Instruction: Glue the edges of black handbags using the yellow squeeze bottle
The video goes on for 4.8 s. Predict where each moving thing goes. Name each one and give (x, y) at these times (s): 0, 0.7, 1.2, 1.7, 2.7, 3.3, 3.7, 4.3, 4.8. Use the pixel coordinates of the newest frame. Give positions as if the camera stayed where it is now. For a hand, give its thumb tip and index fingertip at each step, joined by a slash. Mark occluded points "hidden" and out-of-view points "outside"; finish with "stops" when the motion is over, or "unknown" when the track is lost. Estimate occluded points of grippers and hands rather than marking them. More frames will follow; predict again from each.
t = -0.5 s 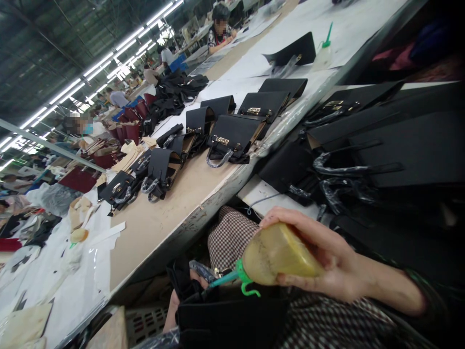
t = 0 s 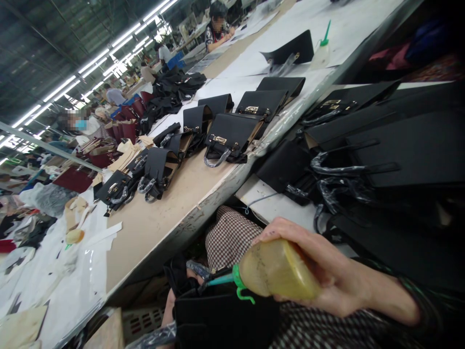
yellow squeeze bottle with green nozzle: (275, 270) (268, 224) (242, 220) (251, 231) (265, 238) (257, 239) (268, 250) (274, 219) (257, 223)
black handbag with plastic-wrapped handles: hidden (209, 289) (215, 285) (215, 288) (217, 294) (218, 296) (217, 296) (207, 275) (216, 276)
right hand: (278, 302)/(259, 244) (266, 229)/(262, 205) (240, 234)/(235, 208) (248, 245)/(241, 221) (259, 253)/(254, 228) (257, 254)/(248, 226) (268, 264)/(255, 238) (269, 222)/(269, 208) (251, 232)/(250, 212)

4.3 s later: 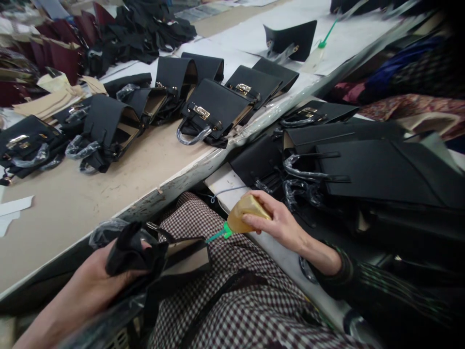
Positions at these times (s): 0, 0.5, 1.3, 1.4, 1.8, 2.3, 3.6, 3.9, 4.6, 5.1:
yellow squeeze bottle with green nozzle: (246, 214) (226, 215) (228, 220) (229, 221) (231, 230) (234, 228) (232, 233) (232, 245) (240, 258) (233, 234)
black handbag with plastic-wrapped handles: (156, 276) (168, 277) (172, 281) (173, 283) (175, 287) (177, 288) (180, 290) (181, 290) (180, 292) (177, 286)
left hand: (151, 260)/(151, 250) (171, 281)/(172, 270) (176, 292)/(179, 281) (176, 296)/(180, 285) (183, 306)/(182, 295) (189, 311)/(188, 297) (190, 309)/(188, 297) (190, 310)/(187, 297) (191, 308)/(188, 298) (184, 300)/(186, 288)
right hand: (242, 217)/(243, 201) (218, 226)/(221, 202) (221, 224)/(224, 207) (222, 225)/(225, 208) (226, 236)/(226, 220) (227, 227)/(229, 219) (226, 237)/(228, 225) (226, 250)/(225, 236) (233, 258)/(229, 245) (227, 240)/(227, 225)

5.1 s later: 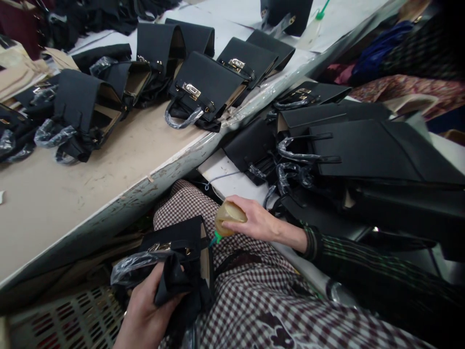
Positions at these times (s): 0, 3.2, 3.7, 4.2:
black handbag with plastic-wrapped handles: (175, 271) hidden hidden (188, 267)

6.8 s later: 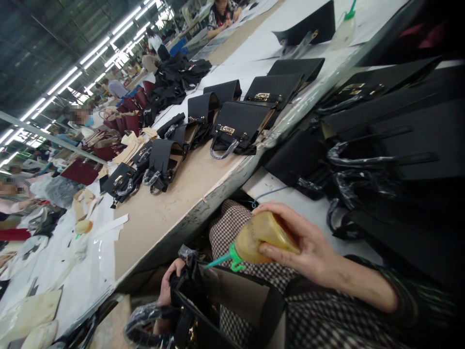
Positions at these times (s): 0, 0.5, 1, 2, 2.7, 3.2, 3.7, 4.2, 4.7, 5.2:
yellow squeeze bottle with green nozzle: (263, 239) (261, 255) (263, 248) (255, 220) (266, 231) (270, 237) (275, 240) (268, 249) (290, 267) (292, 257)
black handbag with plastic-wrapped handles: hidden hidden hidden (231, 288) (235, 293) (235, 295) (237, 295) (237, 295) (238, 298) (238, 299)
right hand: (258, 248)/(257, 216) (261, 277)/(253, 231) (260, 262)/(257, 221) (254, 233)/(249, 205) (267, 239)/(253, 219) (277, 241)/(254, 224) (279, 246)/(258, 227) (276, 252)/(251, 234) (298, 269)/(269, 252) (292, 266)/(274, 243)

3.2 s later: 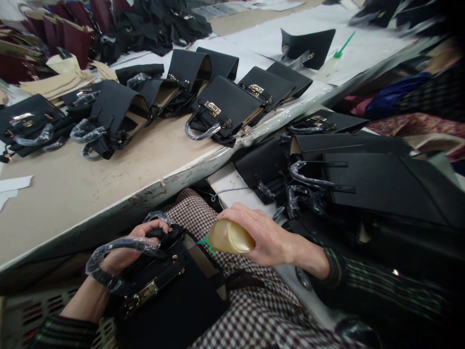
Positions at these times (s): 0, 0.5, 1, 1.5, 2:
yellow squeeze bottle with green nozzle: (230, 238) (235, 242) (228, 254) (242, 272) (245, 260)
right hand: (234, 242)/(218, 221) (237, 248)/(221, 226) (233, 256)/(214, 235) (248, 273)/(225, 254) (242, 269)/(230, 244)

